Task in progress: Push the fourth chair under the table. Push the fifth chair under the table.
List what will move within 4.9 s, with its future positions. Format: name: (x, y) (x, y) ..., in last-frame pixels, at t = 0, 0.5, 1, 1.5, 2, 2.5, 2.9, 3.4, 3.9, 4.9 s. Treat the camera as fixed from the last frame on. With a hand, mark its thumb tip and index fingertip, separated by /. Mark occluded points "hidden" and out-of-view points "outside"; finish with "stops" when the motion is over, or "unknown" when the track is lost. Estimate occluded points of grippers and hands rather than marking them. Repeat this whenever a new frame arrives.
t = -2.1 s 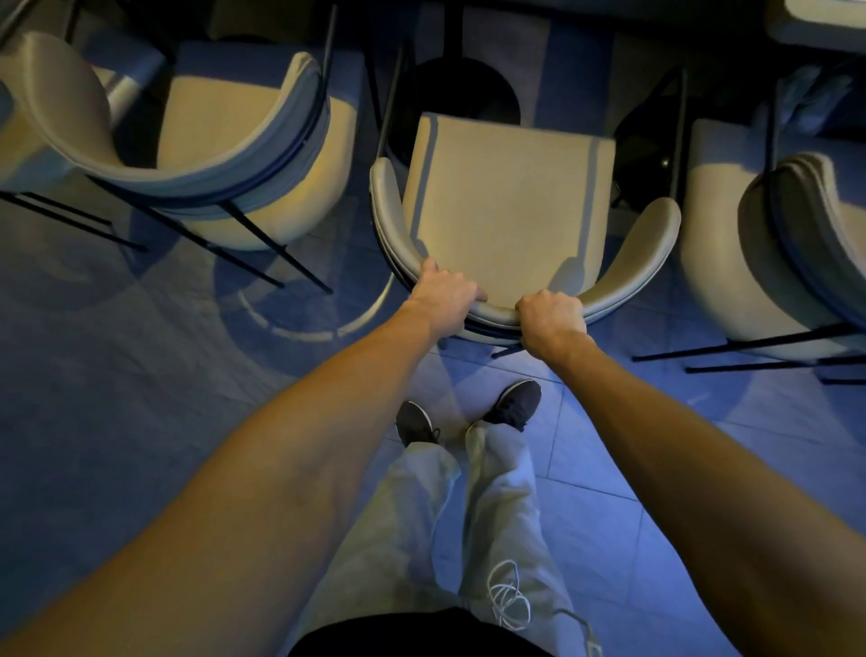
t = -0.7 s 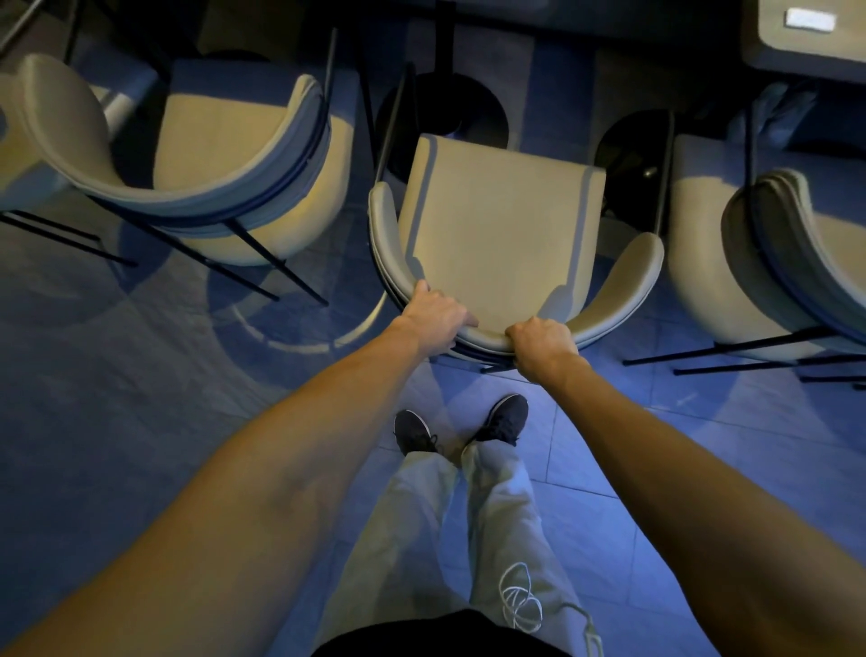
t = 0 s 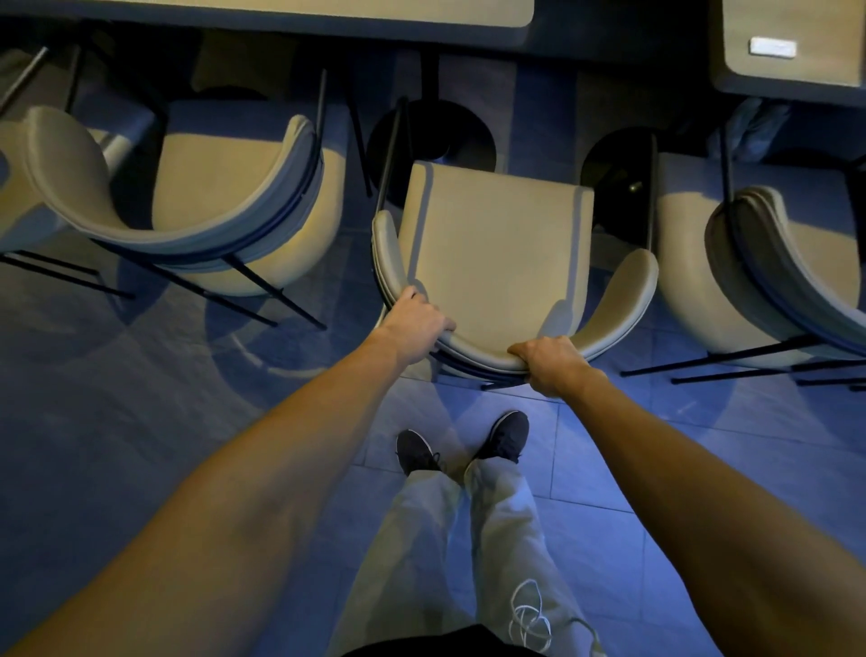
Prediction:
beige armchair with black frame: (223, 203) (223, 203) (223, 203) (223, 203) (218, 184) (244, 193) (258, 204) (258, 211) (265, 226) (271, 235)
left hand: (434, 341)/(446, 326) (438, 347)/(446, 328) (435, 345)/(442, 329) (261, 305)/(268, 288) (114, 260)/(121, 238) (110, 220)/(114, 196) (122, 254)/(136, 232) (96, 251)/(138, 241) (98, 277)/(141, 265) (109, 292)/(145, 277)
right hand: (534, 364)/(514, 349) (538, 366)/(518, 354) (504, 378)/(505, 353) (332, 321)/(329, 295) (180, 253)/(186, 231) (192, 224)/(203, 206) (230, 232)/(235, 231) (223, 260)/(228, 252) (227, 287)/(232, 282) (226, 301)/(228, 291)

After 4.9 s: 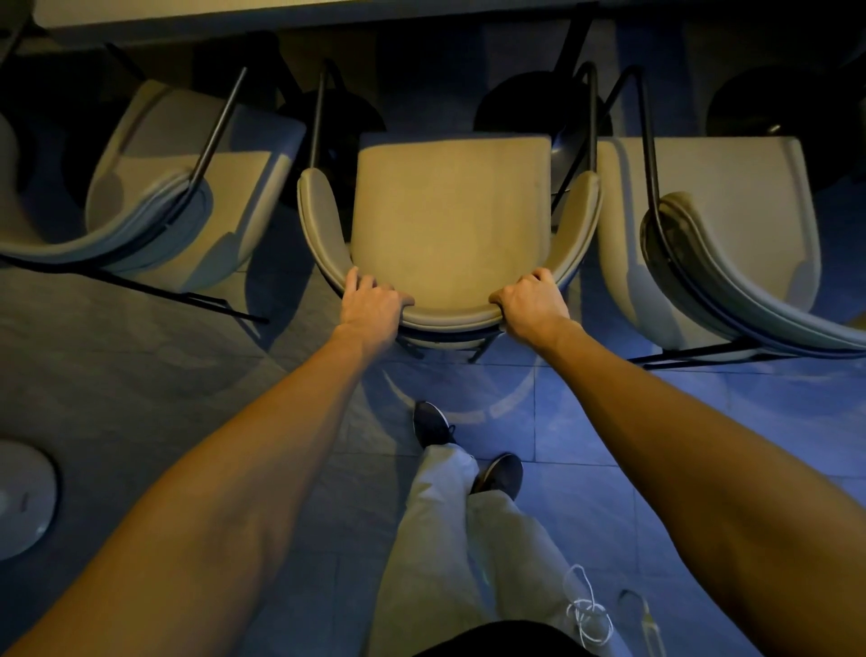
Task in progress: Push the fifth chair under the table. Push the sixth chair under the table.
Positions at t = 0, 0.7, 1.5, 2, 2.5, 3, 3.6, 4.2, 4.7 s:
left hand: (389, 318)/(413, 297) (389, 316)/(413, 297) (394, 318)/(414, 297) (396, 337)/(409, 305) (407, 315)/(411, 302) (404, 320)/(411, 315) (428, 327)/(419, 309) (231, 299)/(219, 273) (8, 288)/(5, 266)
right hand: (509, 311)/(500, 300) (503, 314)/(489, 296) (511, 310)/(495, 298) (473, 332)/(463, 312) (508, 320)/(478, 306) (512, 318)/(482, 313) (502, 324)/(491, 318) (283, 277)/(272, 265) (21, 256)/(21, 232)

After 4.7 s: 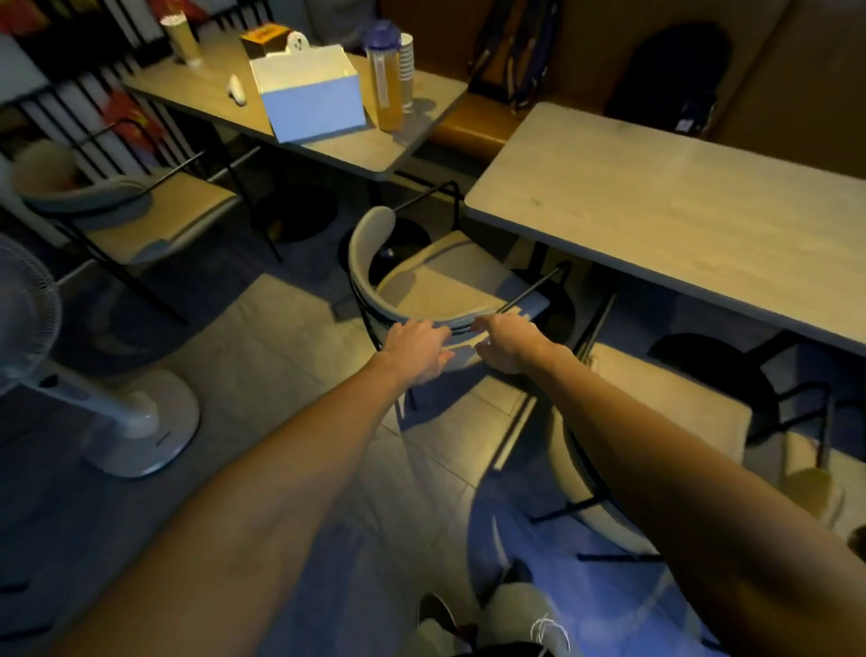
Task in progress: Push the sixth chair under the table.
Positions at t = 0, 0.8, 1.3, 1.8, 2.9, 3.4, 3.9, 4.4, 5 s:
beige armchair with black frame: (440, 291) (446, 294) (450, 311) (449, 312) (465, 338) (465, 350) stops
left hand: (452, 350)/(443, 333) (370, 287)/(373, 274) (362, 298)/(372, 285) (361, 304)/(373, 297) (391, 361)/(399, 351) (387, 373)/(413, 369) (385, 375)/(415, 378) (380, 366)/(401, 366) (400, 387)/(406, 373)
right hand: (483, 343)/(474, 326) (387, 289)/(395, 289) (383, 317)/(393, 314) (393, 318)/(396, 314) (436, 370)/(432, 363) (439, 396)/(441, 387) (443, 403)/(440, 391) stops

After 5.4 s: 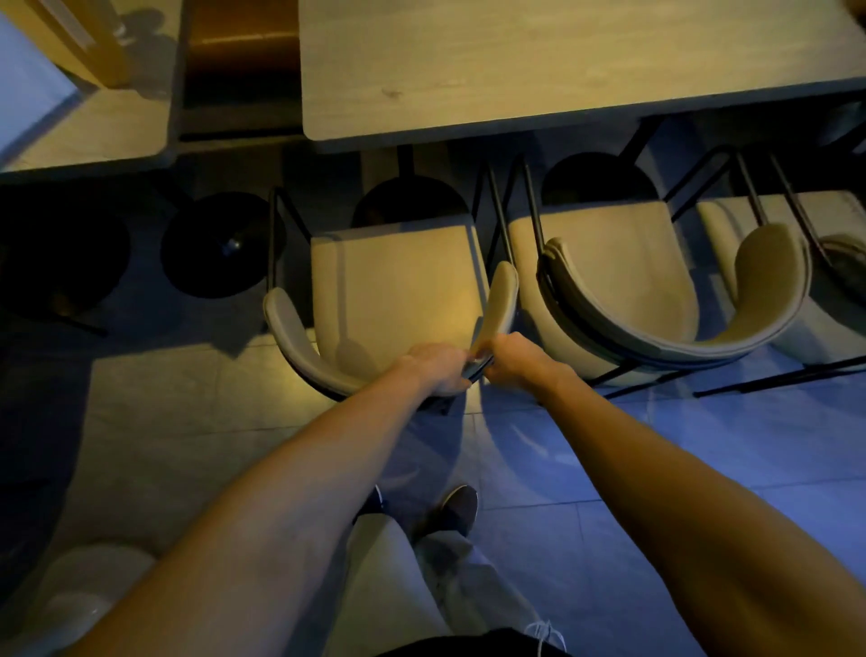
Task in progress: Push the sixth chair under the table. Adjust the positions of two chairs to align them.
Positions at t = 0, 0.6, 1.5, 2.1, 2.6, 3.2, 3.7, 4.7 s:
left hand: (469, 382)/(466, 366) (375, 397)/(398, 374) (343, 383)/(374, 368) (353, 384)/(383, 371) (354, 382)/(383, 370) (374, 392)/(382, 375) (447, 346)/(438, 342) (492, 345)/(487, 322)
right hand: (491, 371)/(477, 361) (461, 381)/(459, 352) (442, 367)/(440, 370) (453, 363)/(450, 362) (455, 366)/(451, 365) (451, 376)/(452, 369) (506, 340)/(502, 332) (611, 336)/(602, 315)

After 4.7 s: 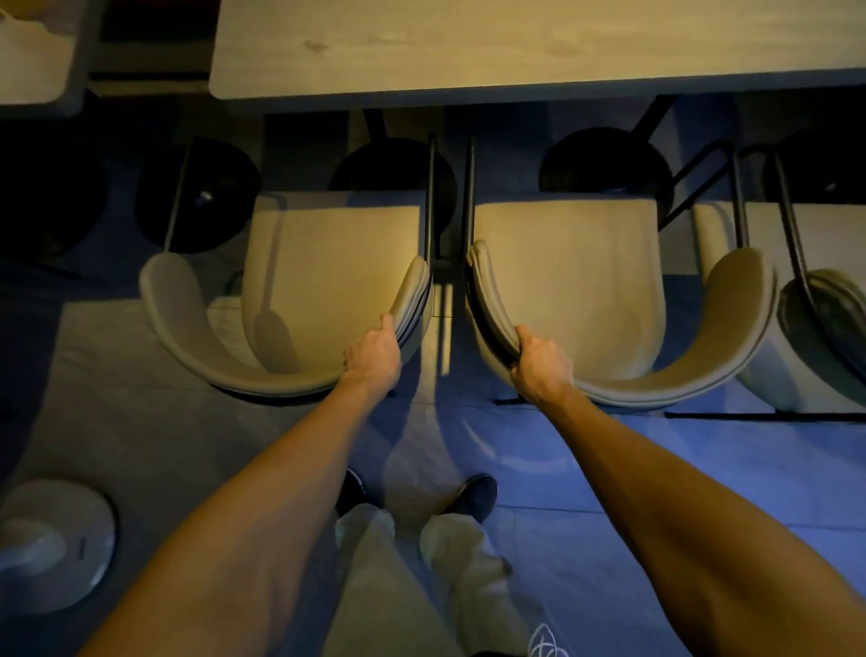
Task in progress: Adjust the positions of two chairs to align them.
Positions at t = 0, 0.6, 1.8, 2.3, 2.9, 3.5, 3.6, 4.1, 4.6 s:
beige armchair with black frame: (805, 298) (805, 298) (805, 298) (805, 298) (805, 298) (819, 312) (806, 311) (799, 312) (797, 312)
beige armchair with black frame: (575, 298) (571, 295) (567, 296) (564, 293) (637, 304) (668, 290) (668, 287) (689, 297) (685, 294)
left hand: (384, 357)/(387, 329) (385, 351)/(387, 325) (388, 356)/(388, 323) (394, 330)/(388, 320) (663, 324)/(648, 312) (793, 323)/(777, 301) (780, 324)/(773, 293) (768, 334)/(767, 284) (759, 333)/(763, 290)
right hand: (521, 362)/(519, 336) (520, 366)/(516, 342) (510, 364)/(512, 342) (510, 346)/(515, 329) (694, 332)/(690, 300) (848, 326)/(833, 314) (859, 327)/(847, 312) outside (850, 338)/(846, 313)

